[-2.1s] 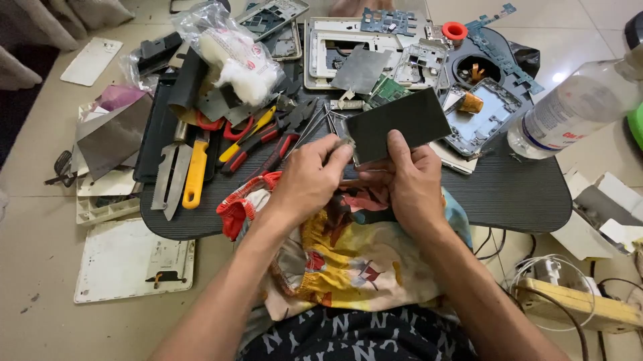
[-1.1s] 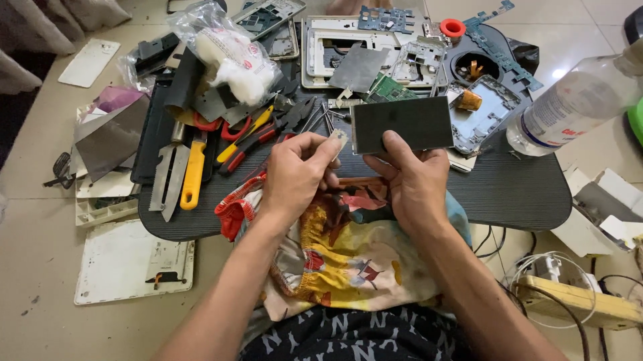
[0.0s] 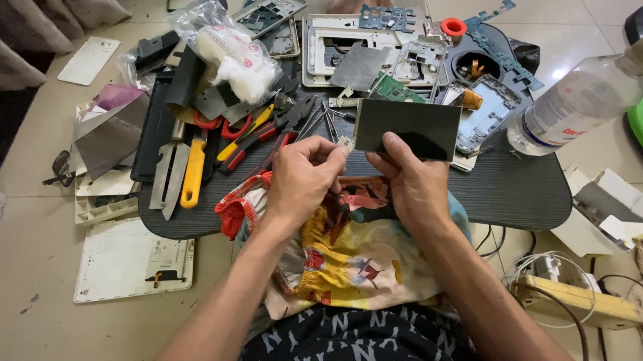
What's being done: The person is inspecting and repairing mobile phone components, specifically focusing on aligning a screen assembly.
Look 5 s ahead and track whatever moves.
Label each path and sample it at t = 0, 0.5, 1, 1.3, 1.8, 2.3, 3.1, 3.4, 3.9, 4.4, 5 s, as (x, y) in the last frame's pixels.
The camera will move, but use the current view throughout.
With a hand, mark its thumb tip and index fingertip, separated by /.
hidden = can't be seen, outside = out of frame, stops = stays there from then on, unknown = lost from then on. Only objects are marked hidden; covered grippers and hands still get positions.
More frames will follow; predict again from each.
black phone screen panel: (407, 129) (406, 128) (408, 129) (407, 128) (408, 128) (407, 127) (408, 128) (408, 129) (397, 127) (372, 168) (373, 180)
small metal razor blade: (346, 143) (343, 142) (340, 141) (346, 145) (345, 140) (343, 144) (346, 145) (350, 145) (343, 129) (336, 127) (341, 135)
left hand: (347, 152)/(348, 163) (345, 150)/(349, 160) (343, 150)/(347, 156) (343, 154)/(348, 162) (347, 149)/(352, 155) (343, 153)/(345, 162) (347, 154)/(350, 163) (351, 150)/(353, 158) (344, 134)/(345, 140) (340, 132)/(342, 138) (343, 142)/(347, 155)
right hand: (389, 138)/(396, 136) (389, 148)/(397, 143) (387, 144)/(396, 133) (387, 147)/(396, 136) (388, 144)/(396, 137) (390, 140)/(397, 132) (390, 141)/(398, 128) (390, 146)/(395, 136) (378, 145)/(372, 152) (374, 154)/(366, 156) (369, 148)/(375, 155)

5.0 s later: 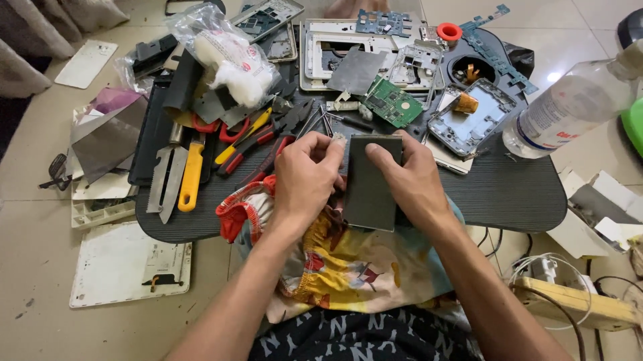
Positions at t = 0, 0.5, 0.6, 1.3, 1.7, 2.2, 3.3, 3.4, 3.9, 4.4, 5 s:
black phone screen panel: (372, 183) (375, 189) (375, 189) (376, 188) (378, 187) (379, 187) (375, 183) (373, 181) (381, 185) (373, 167) (391, 131)
small metal razor blade: (340, 138) (345, 146) (345, 146) (347, 144) (346, 143) (346, 141) (348, 137) (347, 132) (338, 127) stops
left hand: (341, 145)/(345, 158) (347, 150)/(349, 160) (345, 151)/(347, 160) (346, 151)/(347, 159) (347, 151)/(353, 159) (350, 147)/(354, 153) (346, 139)/(350, 148) (346, 138)/(349, 146) (335, 129)/(339, 139) (334, 131)/(336, 129) (338, 128)/(342, 134)
right hand: (367, 151)/(374, 158) (374, 153)/(365, 147) (375, 153)/(367, 148) (376, 153)/(369, 145) (378, 152)/(372, 148) (377, 150)/(377, 162) (372, 146)/(370, 157) (371, 146)/(370, 156) (373, 143)/(368, 148) (415, 114)/(364, 126) (390, 133)/(392, 126)

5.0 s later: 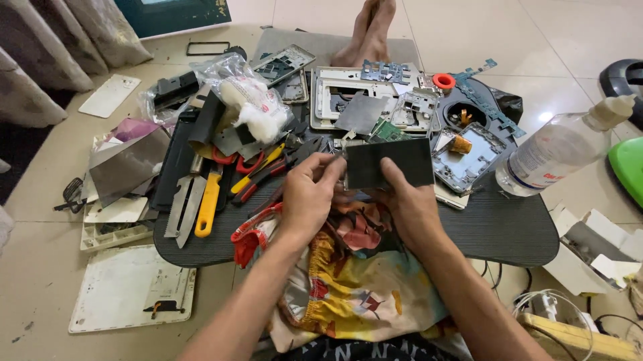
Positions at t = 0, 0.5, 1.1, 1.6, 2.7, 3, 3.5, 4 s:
black phone screen panel: (389, 164) (394, 169) (394, 170) (395, 169) (394, 168) (405, 162) (400, 159) (397, 159)
small metal razor blade: (340, 156) (336, 157) (337, 160) (338, 159) (337, 159) (353, 168) (350, 172) (353, 186)
left hand: (342, 160)/(345, 166) (336, 161)/(341, 169) (337, 166)/(342, 173) (336, 164)/(340, 171) (335, 164)/(340, 172) (353, 171)/(355, 179) (353, 179)/(356, 187) (357, 191)/(359, 205)
right hand: (388, 167)/(390, 161) (378, 164)/(394, 160) (380, 166)/(393, 158) (384, 168)/(393, 160) (382, 168)/(390, 163) (396, 160)/(393, 159) (405, 156)/(396, 161) (406, 149)/(396, 167)

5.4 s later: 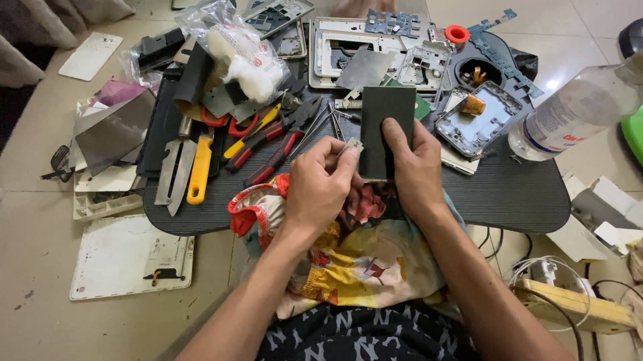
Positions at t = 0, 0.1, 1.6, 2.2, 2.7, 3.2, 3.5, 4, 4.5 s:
black phone screen panel: (387, 133) (386, 135) (389, 151) (389, 152) (388, 157) (386, 159) stops
small metal razor blade: (354, 146) (348, 140) (368, 109) (363, 112) (359, 118) (357, 123) (356, 123) (355, 126) (355, 120)
left hand: (355, 153)/(358, 166) (352, 148)/(356, 161) (368, 116)/(365, 122) (361, 118)/(364, 123) (364, 129)/(366, 140) (363, 134)/(364, 142) (360, 131)/(360, 140) (360, 136)/(361, 148) (356, 126)/(355, 136)
right hand: (387, 118)/(384, 136) (386, 120)/(384, 136) (379, 133)/(381, 135) (383, 132)/(388, 136) (392, 123)/(387, 140) (398, 122)/(389, 143) (390, 123)/(383, 144) (392, 122)/(383, 144) (386, 125)/(384, 144)

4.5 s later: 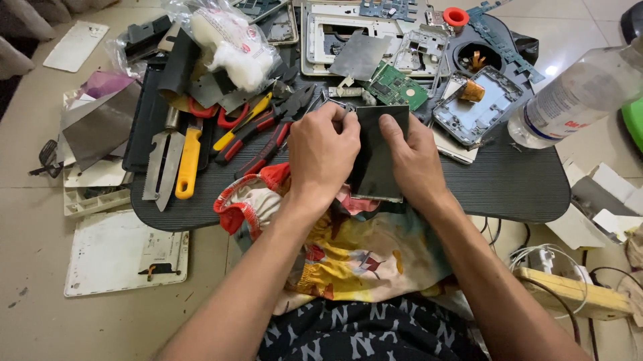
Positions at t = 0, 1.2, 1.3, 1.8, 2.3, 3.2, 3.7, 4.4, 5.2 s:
black phone screen panel: (380, 152) (382, 153) (392, 162) (396, 176) stops
small metal razor blade: (351, 110) (333, 108) (337, 111) (345, 147) (347, 150) (355, 153) (348, 144) (346, 156) (355, 153)
left hand: (351, 117)/(350, 128) (337, 112)/(339, 117) (334, 114)/(339, 123) (348, 153)/(345, 153) (347, 156)/(344, 156) (354, 155)/(347, 163) (350, 148)/(347, 156) (349, 161)/(343, 163) (352, 158)/(348, 164)
right hand: (383, 115)/(380, 135) (376, 122)/(375, 129) (373, 133)/(374, 142) (377, 149)/(376, 159) (377, 151)/(384, 165) (376, 154)/(386, 165) (373, 155)/(383, 168) stops

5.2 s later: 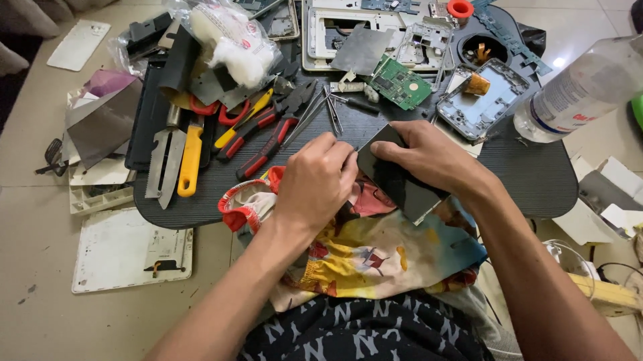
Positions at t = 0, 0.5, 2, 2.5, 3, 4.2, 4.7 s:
black phone screen panel: (402, 173) (402, 177) (405, 178) (403, 179) (397, 177) (389, 93) (354, 117)
small metal razor blade: (357, 148) (362, 146) (372, 136) (358, 128) (342, 119) (335, 114) hidden
left hand: (354, 152)/(350, 159) (362, 150)/(358, 153) (371, 141)/(370, 144) (369, 143)/(366, 147) (343, 124)/(345, 124) (360, 118)/(347, 116) (333, 116)/(333, 118)
right hand: (374, 152)/(386, 166) (375, 154)/(386, 169) (374, 157)/(382, 167) (373, 156)/(380, 167) (383, 129)/(381, 142) (442, 98)/(430, 99) (417, 121)/(404, 122)

